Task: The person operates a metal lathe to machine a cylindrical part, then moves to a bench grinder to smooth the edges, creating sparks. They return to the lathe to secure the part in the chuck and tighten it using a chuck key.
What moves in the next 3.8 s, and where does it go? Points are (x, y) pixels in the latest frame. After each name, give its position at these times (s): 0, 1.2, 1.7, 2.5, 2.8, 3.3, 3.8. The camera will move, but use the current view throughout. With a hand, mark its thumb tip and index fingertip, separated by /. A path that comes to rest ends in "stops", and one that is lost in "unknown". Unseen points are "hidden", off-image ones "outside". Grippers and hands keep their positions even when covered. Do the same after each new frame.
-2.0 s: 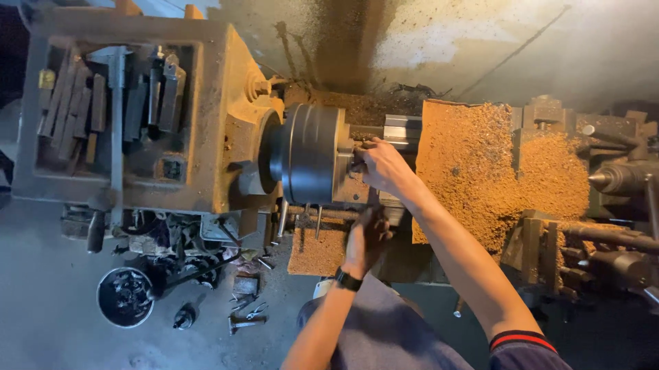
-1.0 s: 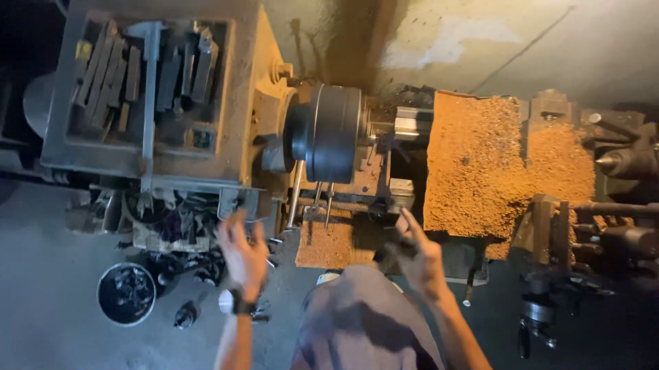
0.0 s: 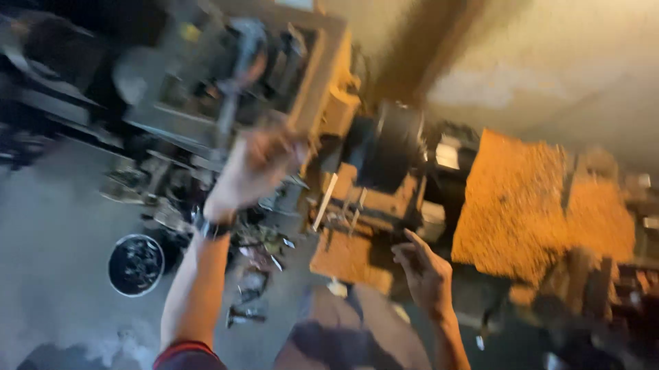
long-handled steel chuck key: (356, 212) (313, 305) (360, 267) (354, 176) (351, 176) (343, 173) (337, 177)
small cylindrical metal part: (366, 138) (366, 138) (366, 138) (349, 200) (374, 204) (345, 200) (340, 202)
round steel lathe chuck: (391, 147) (391, 147) (356, 210) (363, 262) (349, 267) stops
left hand: (294, 153)/(301, 143) (314, 297)/(314, 276) (343, 277)/(326, 268) (347, 216)/(312, 213) (342, 219)/(307, 215) (334, 216)/(302, 219) (322, 217)/(291, 221)
right hand: (400, 252)/(407, 228) (393, 274)/(391, 270) (429, 269)/(428, 253) (358, 212)/(357, 198) (388, 211)/(376, 204) (358, 212)/(354, 196) (346, 209)/(339, 200)

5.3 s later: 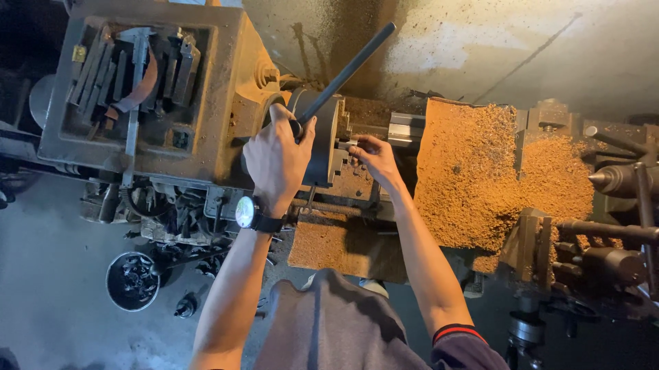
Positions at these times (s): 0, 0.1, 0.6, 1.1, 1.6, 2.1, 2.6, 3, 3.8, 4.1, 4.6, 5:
reddish sandpaper strip: (146, 85) (146, 85) (146, 85) (146, 85) (146, 85) (146, 85) (113, 23) outside (433, 119) (433, 117) (425, 107) (421, 106)
long-handled steel chuck key: (332, 89) (333, 88) (323, 177) (333, 164) (326, 182) (334, 185) (343, 188) stops
small cylindrical metal part: (351, 143) (353, 142) (395, 128) stops
small black switch lever: (218, 213) (218, 213) (218, 213) (218, 213) (218, 213) (218, 213) (218, 213) (213, 168) (299, 131) stops
left hand: (314, 117)/(286, 120) (315, 117)/(287, 120) (307, 162)/(293, 143) (309, 161)/(305, 154) (335, 192)/(328, 189) (355, 183)/(354, 177) (249, 190)/(253, 187) (251, 189)/(250, 195) (408, 155)/(411, 154) (405, 147)/(413, 143) (400, 144)/(405, 136) (400, 143)/(404, 135)
right hand: (353, 148)/(351, 138) (353, 148)/(351, 139) (352, 183)/(345, 182) (338, 187)/(345, 194) (362, 215)/(364, 192) (370, 223)/(370, 211) (236, 62)/(211, 41) (338, 34)/(341, 23) (426, 124)/(429, 118) (410, 137)/(420, 117) (404, 132)/(405, 116) (407, 130)/(404, 115)

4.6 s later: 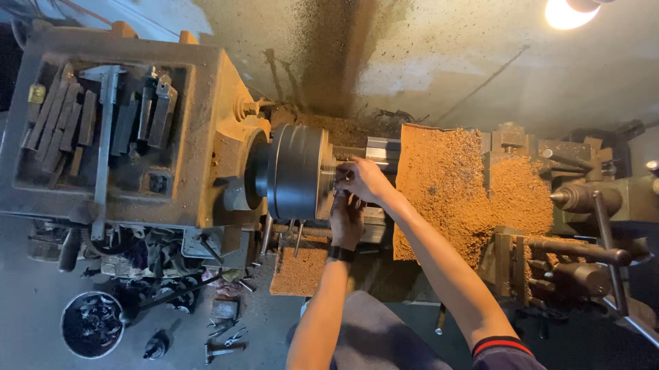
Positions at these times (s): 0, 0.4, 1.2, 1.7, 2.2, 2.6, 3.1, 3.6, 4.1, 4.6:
reddish sandpaper strip: (343, 183) (340, 182) (340, 180) (338, 183) (340, 187) (343, 186) (345, 184) (356, 223) (311, 241) (325, 210)
small black switch lever: (211, 250) (211, 250) (211, 250) (211, 250) (211, 250) (211, 250) (211, 250) (211, 250) (216, 214) (220, 200)
left hand: (341, 193)/(346, 183) (342, 191)/(345, 181) (338, 191)/(343, 182) (336, 194)/(344, 187) (338, 196)/(347, 191) (340, 194)/(350, 191) (344, 194)/(352, 189) (278, 236)/(265, 235) (234, 237)/(223, 223) (294, 221)/(296, 216)
right hand: (341, 185)/(340, 168) (343, 182)/(338, 169) (344, 182)/(343, 173) (342, 185)/(337, 173) (345, 186)/(340, 177) (347, 186)/(343, 173) (351, 186)/(354, 182) (380, 237)/(377, 219) (333, 258)/(328, 231) (352, 237)/(348, 213)

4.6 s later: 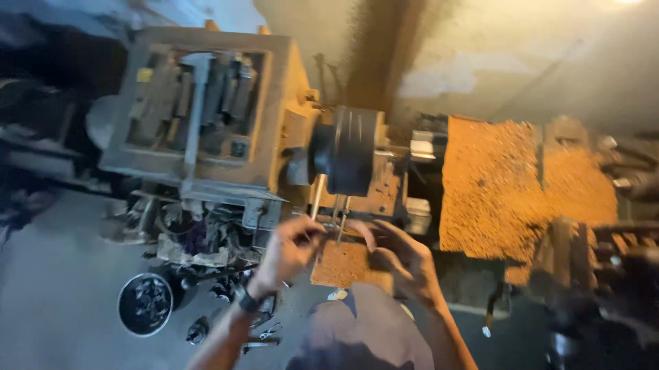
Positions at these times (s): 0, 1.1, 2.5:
reddish sandpaper strip: (350, 226) (123, 136) (123, 136)
long-handled steel chuck key: (343, 216) (330, 225) (361, 170)
left hand: (319, 236)/(321, 231) (344, 225)/(332, 233) (352, 183)/(339, 143)
right hand: (377, 254)/(373, 230) (395, 259)/(394, 260) (485, 175)/(506, 156)

